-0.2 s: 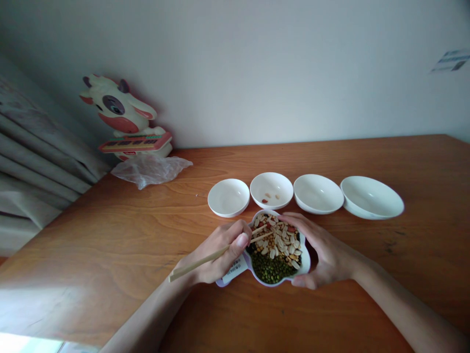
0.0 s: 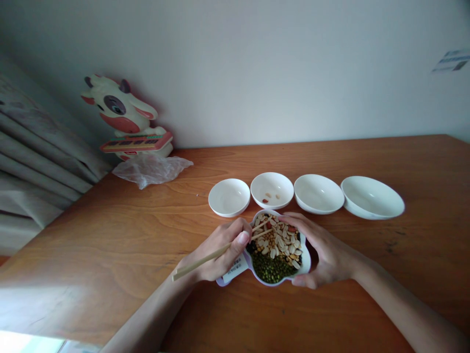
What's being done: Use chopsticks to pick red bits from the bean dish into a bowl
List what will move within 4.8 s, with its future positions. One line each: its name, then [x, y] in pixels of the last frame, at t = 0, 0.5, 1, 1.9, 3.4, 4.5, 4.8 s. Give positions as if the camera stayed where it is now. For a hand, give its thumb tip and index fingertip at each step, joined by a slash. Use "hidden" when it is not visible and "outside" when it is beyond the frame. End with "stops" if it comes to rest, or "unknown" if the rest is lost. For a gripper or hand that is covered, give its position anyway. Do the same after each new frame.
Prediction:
pair of wooden chopsticks: [222, 251] [222, 247] [222, 248] [225, 249] [221, 252] [221, 238] [222, 241]
left hand: [248, 234]/[247, 245] [250, 232]/[245, 245] [250, 230]/[243, 246] [251, 228]/[250, 246] [247, 233]/[247, 243] [236, 220]/[246, 237] [238, 222]/[246, 238]
right hand: [294, 285]/[279, 218] [295, 286]/[278, 220] [295, 285]/[278, 219] [294, 286]/[279, 219] [296, 299]/[288, 209] [293, 288]/[282, 217] [293, 289]/[281, 216]

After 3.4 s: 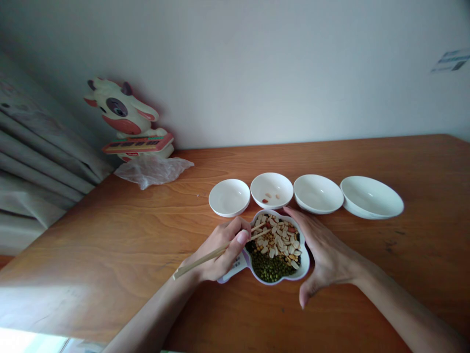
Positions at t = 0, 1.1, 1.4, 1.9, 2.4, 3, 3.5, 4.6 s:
pair of wooden chopsticks: [222, 251] [221, 237] [223, 241] [223, 242] [228, 245] [218, 217] [221, 220] [220, 227]
left hand: [247, 232]/[247, 243] [236, 220]/[246, 237] [238, 222]/[246, 238] [243, 223]/[245, 242] [254, 242]/[252, 235] [235, 216]/[240, 230] [238, 220]/[246, 234] [241, 224]/[246, 242]
right hand: [296, 298]/[287, 209] [293, 287]/[281, 217] [293, 288]/[281, 216] [293, 289]/[281, 216] [292, 285]/[282, 216] stops

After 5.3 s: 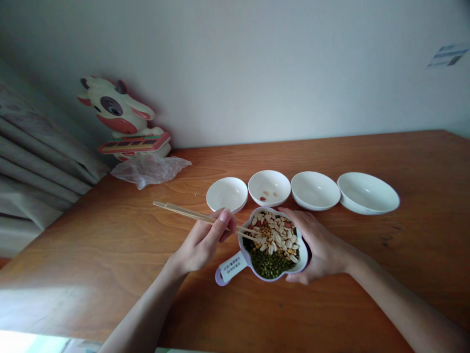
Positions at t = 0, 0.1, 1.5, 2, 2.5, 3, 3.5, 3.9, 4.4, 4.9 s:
pair of wooden chopsticks: [208, 219] [207, 218] [214, 219] [209, 223] [213, 224] [213, 224] [213, 226] [211, 231] [216, 239] [215, 237]
left hand: [227, 211]/[232, 234] [226, 210]/[232, 234] [237, 213]/[238, 230] [233, 215]/[237, 227] [238, 216]/[241, 234] [236, 217]/[237, 231] [239, 216]/[239, 234] [235, 217]/[231, 239] [242, 222]/[244, 232] [239, 218]/[237, 236]

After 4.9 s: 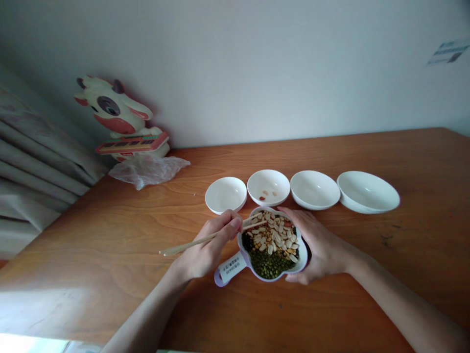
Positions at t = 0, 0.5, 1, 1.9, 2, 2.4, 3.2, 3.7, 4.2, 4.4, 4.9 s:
pair of wooden chopsticks: [214, 237] [218, 238] [209, 246] [223, 257] [223, 257] [226, 259] [219, 278] [226, 265] [228, 263] [226, 264] [214, 261]
left hand: [238, 218]/[236, 237] [240, 220]/[243, 240] [233, 226]/[240, 243] [256, 244]/[245, 255] [257, 244]/[245, 255] [258, 249]/[248, 255] [256, 256]/[248, 268] [255, 249]/[247, 262] [257, 246]/[249, 259] [254, 244]/[248, 258] [244, 244]/[242, 260]

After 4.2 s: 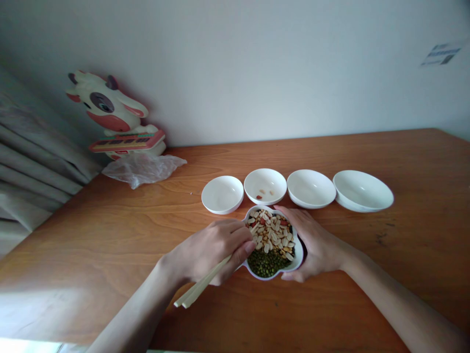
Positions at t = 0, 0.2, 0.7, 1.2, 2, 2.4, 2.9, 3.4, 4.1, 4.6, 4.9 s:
pair of wooden chopsticks: [223, 262] [222, 263] [209, 260] [214, 264] [215, 264] [214, 257] [214, 257] [209, 251] stops
left hand: [253, 245]/[245, 258] [250, 242]/[244, 257] [240, 242]/[238, 258] [247, 249]/[239, 261] [241, 251]/[243, 255] [242, 244]/[242, 252] [243, 242]/[238, 253] [238, 237]/[236, 247] [241, 239]/[235, 252] [236, 236]/[237, 250] [234, 235]/[235, 248]

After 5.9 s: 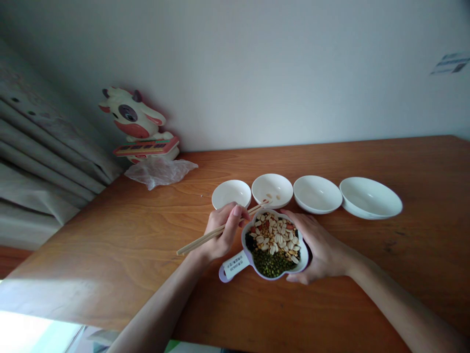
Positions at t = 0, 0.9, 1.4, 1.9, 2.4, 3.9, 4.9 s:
pair of wooden chopsticks: [223, 228] [223, 232] [226, 230] [220, 264] [230, 265] [230, 259] [231, 252]
left hand: [238, 209]/[248, 223] [243, 214]/[247, 238] [244, 212]/[248, 236] [250, 247]/[246, 257] [257, 246]/[250, 259] [256, 240]/[255, 253] [252, 236]/[247, 252]

